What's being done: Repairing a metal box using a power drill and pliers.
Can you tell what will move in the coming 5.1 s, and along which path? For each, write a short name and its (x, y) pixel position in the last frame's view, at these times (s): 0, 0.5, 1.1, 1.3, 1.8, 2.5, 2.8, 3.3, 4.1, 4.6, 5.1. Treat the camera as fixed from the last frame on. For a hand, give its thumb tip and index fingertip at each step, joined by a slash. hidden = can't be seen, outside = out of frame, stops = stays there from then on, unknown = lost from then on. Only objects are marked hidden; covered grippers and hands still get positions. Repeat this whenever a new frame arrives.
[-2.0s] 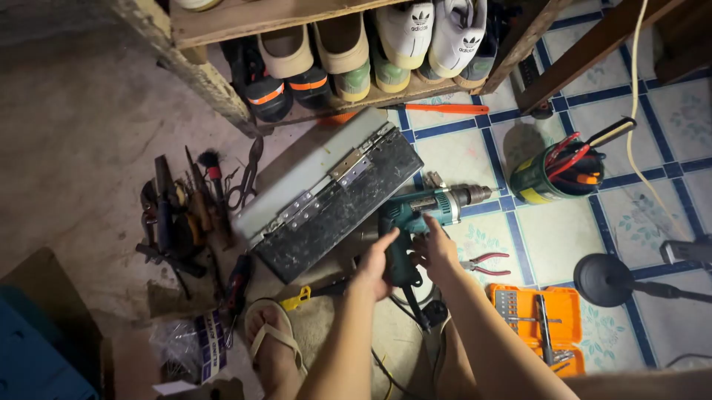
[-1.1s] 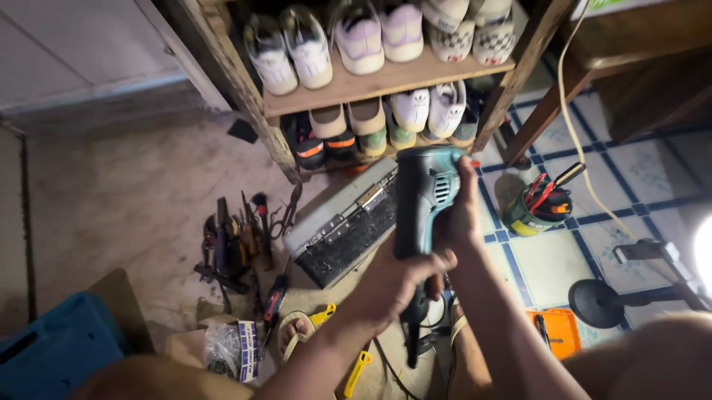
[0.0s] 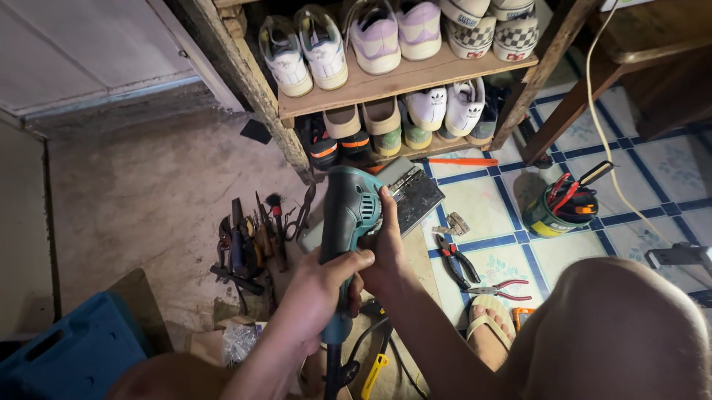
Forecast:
teal corded power drill: (348, 220) (283, 199) (298, 210) (310, 222) (337, 233) (334, 229) (334, 228) (324, 229) stops
grey and black metal box with hinges: (395, 206) (395, 206) (362, 220) (363, 228) (293, 266) stops
left hand: (368, 254)/(365, 266) (308, 230)/(306, 232) (319, 238)/(318, 245) (331, 253)/(324, 268) (355, 275)/(349, 294) (355, 268)/(347, 281) (351, 264)/(345, 280) (344, 264)/(339, 278) (339, 261)/(338, 275) stops
right hand: (390, 192)/(343, 210) (436, 205)/(434, 216) (407, 247)/(433, 237) (411, 244)/(447, 219) (345, 254)/(355, 165) (350, 257)/(349, 166) (353, 257)/(351, 168) (344, 254)/(342, 179) (338, 253)/(337, 181) stops

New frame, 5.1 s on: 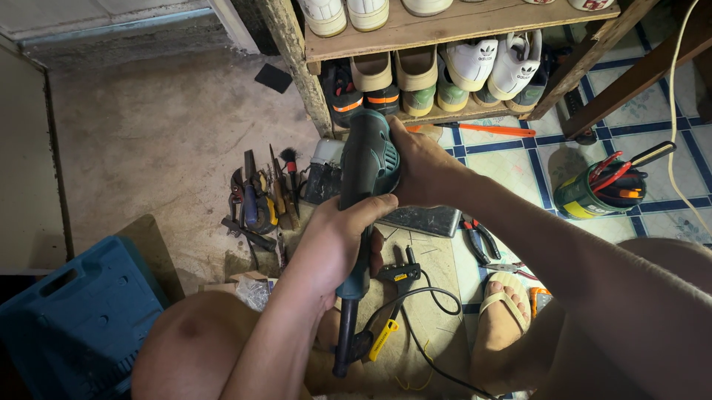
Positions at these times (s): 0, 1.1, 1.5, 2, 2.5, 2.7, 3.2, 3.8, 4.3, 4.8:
teal corded power drill: (366, 170) (366, 169) (367, 166) (367, 151) (367, 145) stops
left hand: (392, 199)/(387, 215) (391, 200)/(388, 214) (391, 197)/(386, 211) (386, 147)/(373, 194) (386, 140)/(370, 183) (383, 138)/(370, 180) (382, 138)/(368, 183) (383, 139)/(369, 181) (385, 145)/(372, 187) (386, 147)/(373, 187)
right hand: (377, 201)/(383, 127) (377, 201)/(384, 116) (378, 203)/(385, 117) (375, 195)/(388, 113) (371, 192)/(392, 104) (370, 190)/(388, 113) (370, 192)/(397, 104) (372, 191)/(396, 104) (374, 189)/(389, 109) (376, 191)/(392, 108)

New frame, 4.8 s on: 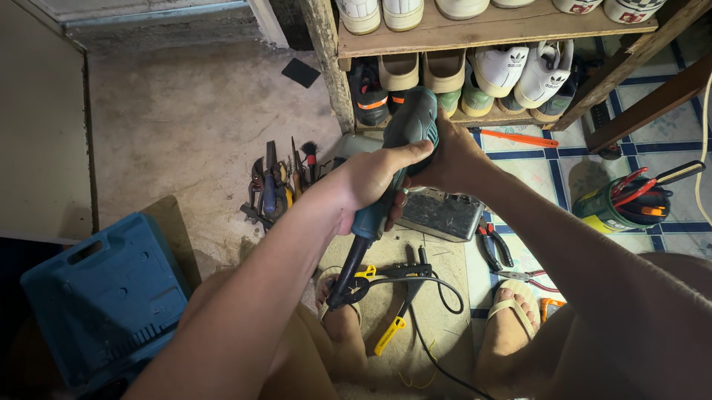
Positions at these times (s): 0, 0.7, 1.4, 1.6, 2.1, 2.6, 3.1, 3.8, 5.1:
teal corded power drill: (407, 139) (406, 141) (395, 145) (359, 134) (376, 140) (378, 136) (386, 135) (402, 135) (529, 253)
grey and black metal box with hinges: (412, 197) (412, 197) (412, 197) (412, 197) (412, 197) (412, 197) (414, 179) (411, 181) (389, 194)
left hand: (429, 145)/(408, 185) (429, 150)/(410, 187) (424, 174)/(405, 200) (383, 167)/(375, 187) (398, 184)/(380, 199) (404, 175)/(385, 195) (409, 172)/(395, 198) (425, 168)/(412, 195) (536, 267)/(509, 242)
right hand: (404, 189)/(429, 105) (405, 191)/(437, 105) (404, 185)/(421, 101) (428, 199)/(430, 157) (430, 197)/(437, 194) (422, 201)/(431, 193) (428, 191)/(436, 191) (439, 184)/(440, 177) (522, 268)/(532, 257)

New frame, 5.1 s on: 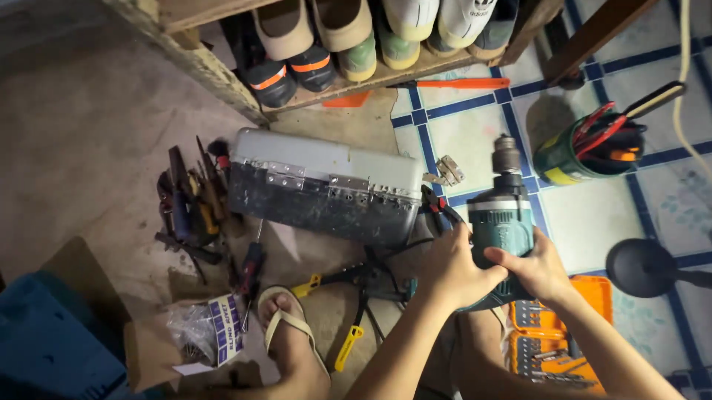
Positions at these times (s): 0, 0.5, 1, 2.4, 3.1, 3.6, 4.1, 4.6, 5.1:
teal corded power drill: (498, 239) (514, 253) (486, 259) (485, 239) stops
pliers with red and black handles: (441, 209) (441, 209) (441, 209) (314, 242) (312, 229) (305, 234) (309, 233) stops
left hand: (503, 267)/(472, 233) (380, 285)/(376, 286) (363, 293)/(355, 290) (308, 264)/(297, 237) (309, 249)/(304, 217) (308, 260)/(298, 235) (316, 258)/(306, 233) (317, 247)/(298, 225) (324, 255)/(324, 243)
right hand: (492, 256)/(505, 234) (510, 258)/(517, 241) (481, 264)/(505, 250) (348, 208)/(344, 195) (349, 205)/(345, 193) (348, 203)/(348, 194) (349, 200)/(350, 191) (348, 201)/(349, 193) (346, 201)/(350, 185)

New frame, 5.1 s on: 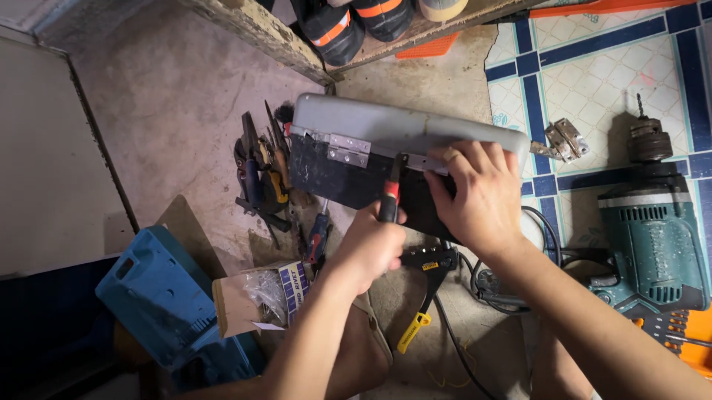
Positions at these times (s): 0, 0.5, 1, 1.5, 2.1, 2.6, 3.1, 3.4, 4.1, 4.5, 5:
grey and black metal box with hinges: (406, 168) (405, 168) (405, 171) (406, 172) (406, 171) (390, 186) (402, 158) stops
pliers with red and black handles: (392, 190) (377, 204) (385, 209) (381, 207) (389, 207) (387, 236) (358, 259) (382, 203) stops
left hand: (400, 236)/(402, 220) (377, 249)/(355, 206) (386, 257)/(349, 192) (376, 250)/(344, 193) (378, 251)/(379, 229) (390, 277)/(388, 243) (369, 301)/(333, 248) (388, 247)/(346, 189) (394, 249)/(353, 183) (391, 244)/(350, 188) (392, 239)/(367, 211)
right hand: (430, 176)/(436, 154) (429, 178)/(433, 170) (429, 176)/(436, 171) (429, 176)/(435, 173) (427, 179)/(433, 174) (417, 188)/(424, 184) (433, 165)/(439, 163) (429, 166)/(436, 165) stops

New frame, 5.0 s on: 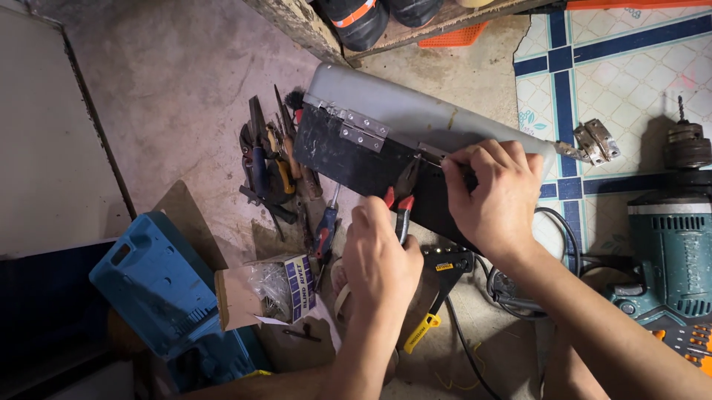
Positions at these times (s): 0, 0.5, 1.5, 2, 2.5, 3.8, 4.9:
grey and black metal box with hinges: (419, 157) (419, 156) (420, 156) (402, 171) (408, 162) (409, 161) (402, 169)
pliers with red and black handles: (399, 200) (398, 195) (398, 196) (399, 252) (383, 195) (388, 197) (398, 288)
left hand: (405, 237)/(380, 207) (394, 240)/(384, 210) (387, 233)/(380, 208) (392, 290)/(402, 275) (375, 232)/(368, 208) (388, 241)/(376, 215) (387, 327)/(376, 278)
right hand: (447, 164)/(455, 164) (445, 166)/(453, 165) (446, 168)/(455, 167) (439, 162)/(451, 162) (436, 164)/(444, 164) stops

